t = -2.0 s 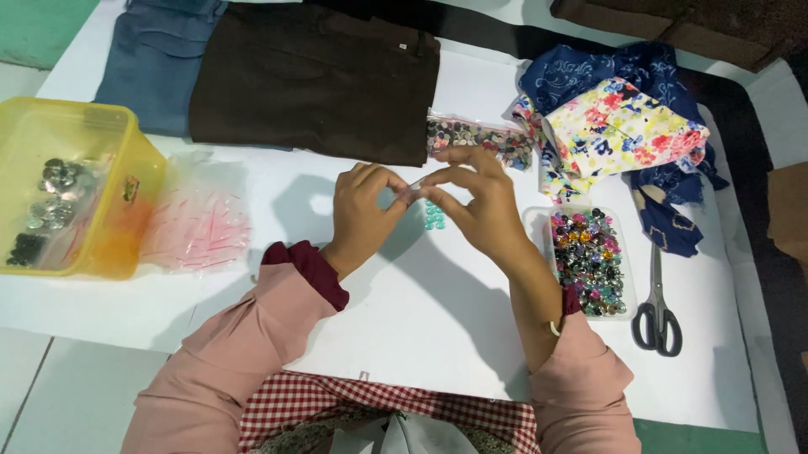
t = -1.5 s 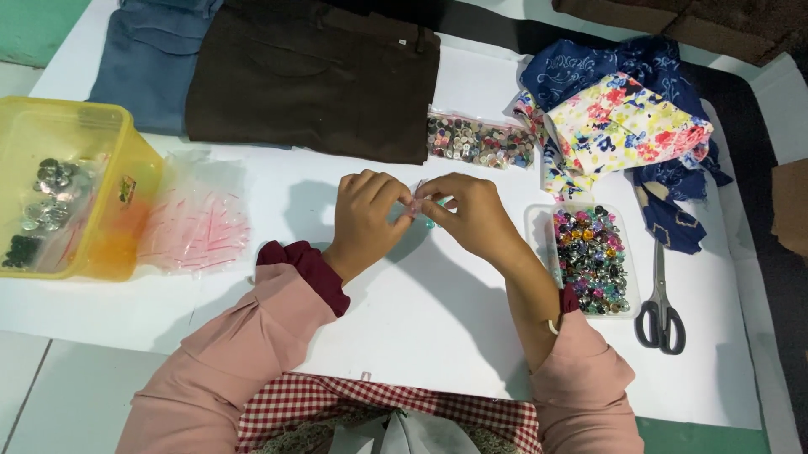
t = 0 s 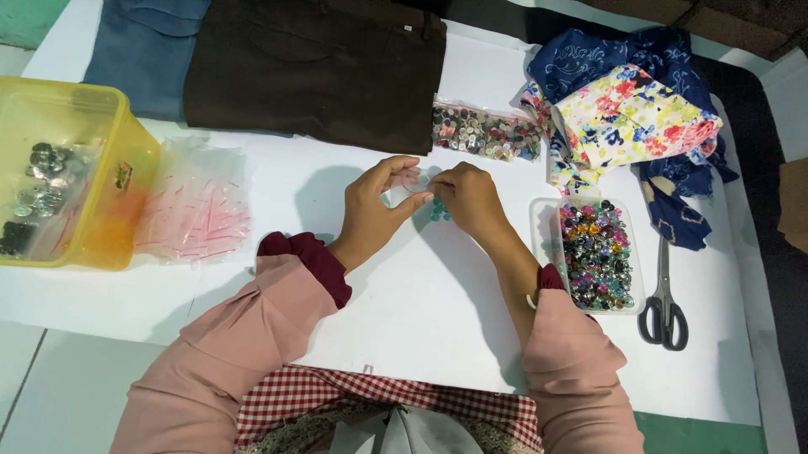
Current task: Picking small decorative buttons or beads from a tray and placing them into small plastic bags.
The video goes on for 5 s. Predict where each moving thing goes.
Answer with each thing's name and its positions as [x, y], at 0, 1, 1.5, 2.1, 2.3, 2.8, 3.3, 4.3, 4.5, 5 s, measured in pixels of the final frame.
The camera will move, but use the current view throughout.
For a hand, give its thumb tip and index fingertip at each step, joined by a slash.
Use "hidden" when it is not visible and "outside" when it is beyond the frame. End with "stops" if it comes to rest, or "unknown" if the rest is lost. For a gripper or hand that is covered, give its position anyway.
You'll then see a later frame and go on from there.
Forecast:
right hand: [440, 185]/[434, 180] [424, 175]/[427, 160] [426, 182]/[422, 172] [451, 203]/[441, 193] [446, 202]/[436, 192] [448, 179]/[443, 164] [422, 184]/[419, 170] [450, 219]/[449, 211] [455, 190]/[453, 178] [421, 181]/[425, 165]

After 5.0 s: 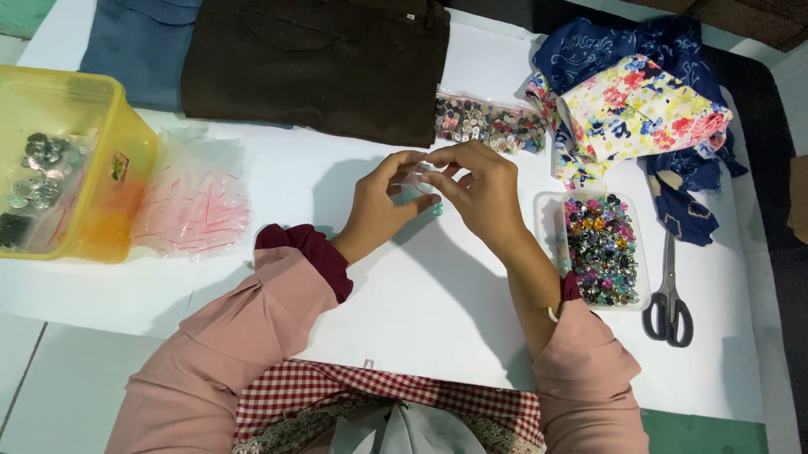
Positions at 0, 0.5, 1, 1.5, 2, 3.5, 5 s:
small clear zip bag: [413, 180] [411, 185] [413, 179] [411, 182] [405, 185] [160, 214] [116, 159]
bunch of teal buttons: [437, 209] [419, 201] [403, 193] [400, 194] [398, 195] [166, 237] hidden
left hand: [440, 198]/[426, 160] [436, 197]/[423, 158] [435, 197]/[422, 156] [444, 200]/[429, 159] [435, 202]/[425, 158] [148, 198]/[110, 174] [94, 162]/[86, 158]
right hand: [424, 174]/[428, 157] [435, 210]/[437, 196] [454, 186]/[450, 172] [427, 175]/[429, 160] [412, 193]/[423, 181] [172, 214]/[172, 208] [147, 144]/[156, 150]

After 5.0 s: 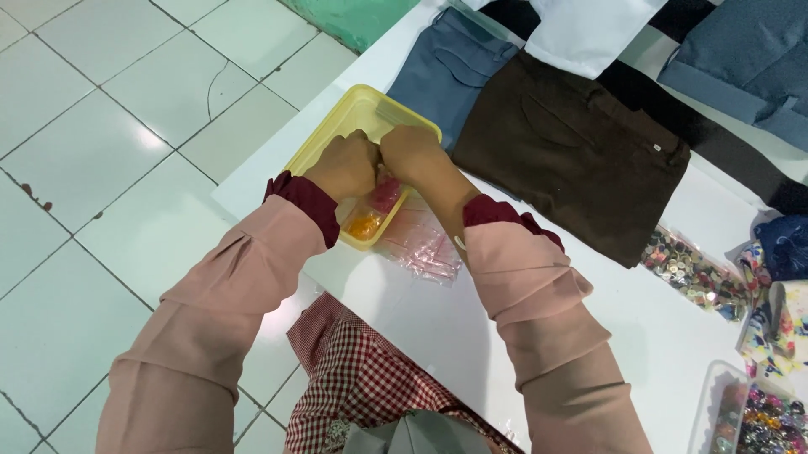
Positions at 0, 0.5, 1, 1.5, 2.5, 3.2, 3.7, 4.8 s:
small clear zip bag: [380, 170] [408, 167] hidden hidden hidden hidden hidden hidden
silver button: hidden hidden hidden hidden hidden hidden outside [639, 316]
left hand: [373, 171]/[367, 164] [393, 130]/[413, 121] [659, 267]/[668, 258] [760, 432]/[772, 428] outside outside outside [625, 309]/[636, 314]
right hand: [395, 161]/[398, 168] [461, 149]/[457, 165] [605, 323]/[604, 309] outside outside outside outside [643, 325]/[642, 317]

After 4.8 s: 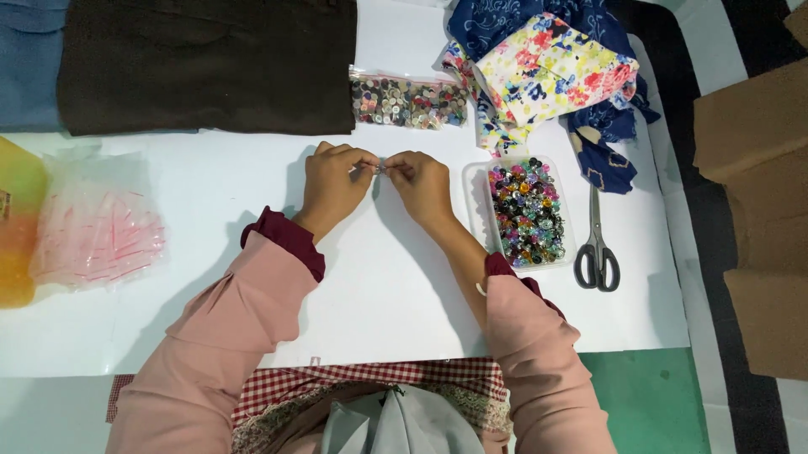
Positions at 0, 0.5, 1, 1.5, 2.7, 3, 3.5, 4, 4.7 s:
silver button: hidden hidden hidden hidden hidden [525, 213] [423, 199] [377, 180] [374, 178]
silver button: hidden hidden hidden hidden hidden [536, 210] [495, 191] [393, 173] [388, 170]
left hand: [367, 168]/[375, 166] [387, 165]/[401, 155] [507, 208]/[514, 201] [518, 208]/[525, 197] [518, 217]/[522, 212] [521, 212]/[521, 209] [419, 199]/[419, 197] [373, 184]/[369, 178] [370, 185]/[367, 172]
right hand: [394, 172]/[387, 166] [421, 181]/[415, 166] [553, 218]/[545, 206] [529, 218]/[535, 200] [535, 217]/[537, 212] [537, 211]/[538, 207] [498, 191]/[499, 187] [398, 177]/[395, 175] [394, 180]/[394, 170]

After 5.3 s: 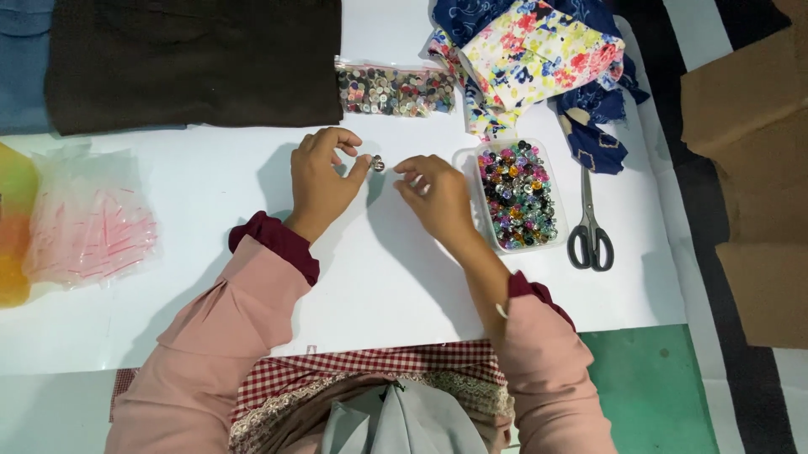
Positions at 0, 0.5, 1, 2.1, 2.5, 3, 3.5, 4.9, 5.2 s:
silver button: hidden hidden hidden [415, 173] [368, 169] stops
silver button: hidden hidden hidden [449, 175] [382, 170] stops
left hand: [363, 158]/[357, 147] [492, 191]/[495, 187] [506, 186]/[505, 182] [412, 175]/[415, 173] [363, 177]/[364, 173] [360, 176]/[362, 172] [360, 176]/[360, 169] [501, 188]/[497, 192] [496, 187]/[497, 189]
right hand: [401, 184]/[399, 170] [532, 182]/[527, 174] [524, 189]/[526, 177] [445, 180]/[452, 175] [388, 174]/[387, 166] [385, 174]/[381, 162] [385, 175]/[384, 160] [543, 187]/[540, 173] [539, 186]/[536, 178]

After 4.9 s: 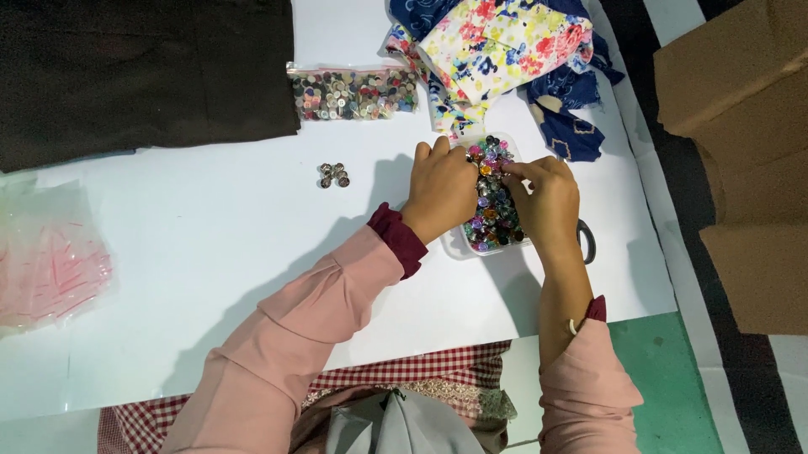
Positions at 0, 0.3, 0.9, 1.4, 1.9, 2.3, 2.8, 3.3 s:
silver button: hidden hidden [490, 171] [478, 177] [475, 178] [416, 191] [325, 190] [326, 189]
silver button: hidden hidden hidden hidden [492, 177] [477, 165] [354, 180] [348, 187]
left hand: [467, 185]/[463, 189] [463, 185]/[464, 186] [485, 178]/[483, 173] [472, 181]/[474, 178] [470, 185]/[473, 177] [410, 199]/[417, 191] [316, 197]/[319, 190] [319, 193]/[322, 186]
right hand: [510, 180]/[505, 167] [505, 180]/[501, 172] [487, 176]/[503, 165] [500, 181]/[500, 177] [498, 181]/[495, 175] [480, 164]/[485, 164] [358, 187]/[358, 175] [351, 190]/[347, 170]

